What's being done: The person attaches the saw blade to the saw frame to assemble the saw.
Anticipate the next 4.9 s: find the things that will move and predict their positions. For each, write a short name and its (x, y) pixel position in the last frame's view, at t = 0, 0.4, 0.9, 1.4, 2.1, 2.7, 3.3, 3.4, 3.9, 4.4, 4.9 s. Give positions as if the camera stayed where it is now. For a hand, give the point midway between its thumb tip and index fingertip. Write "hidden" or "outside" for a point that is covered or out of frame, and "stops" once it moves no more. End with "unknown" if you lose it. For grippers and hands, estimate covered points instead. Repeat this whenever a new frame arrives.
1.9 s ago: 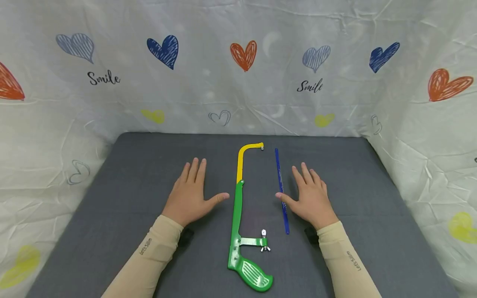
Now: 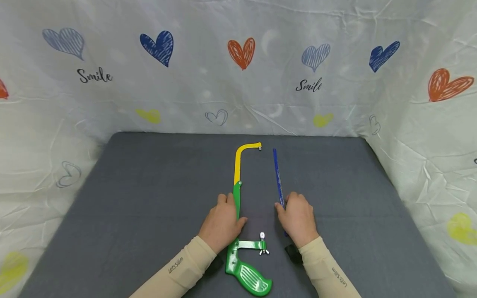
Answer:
blue saw blade: (279, 190) (279, 189) (280, 189) (280, 188) (280, 190) (274, 187) (268, 183) (268, 184) (265, 183) stops
right hand: (266, 202) (267, 204) (269, 206) (269, 209) (267, 205) (260, 195) (255, 192) (256, 192) (253, 192) stops

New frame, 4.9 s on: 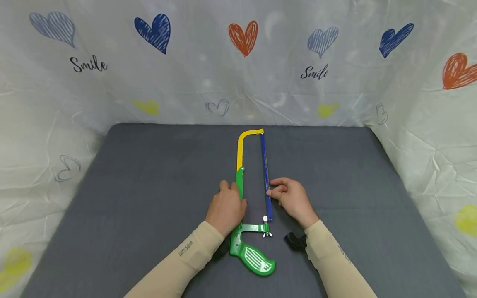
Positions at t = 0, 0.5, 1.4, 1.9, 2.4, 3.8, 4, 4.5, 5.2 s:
left hand: (226, 193) (226, 193) (226, 193) (226, 193) (227, 199) (230, 213) stops
right hand: (254, 186) (252, 186) (252, 187) (252, 188) (255, 207) (253, 237) stops

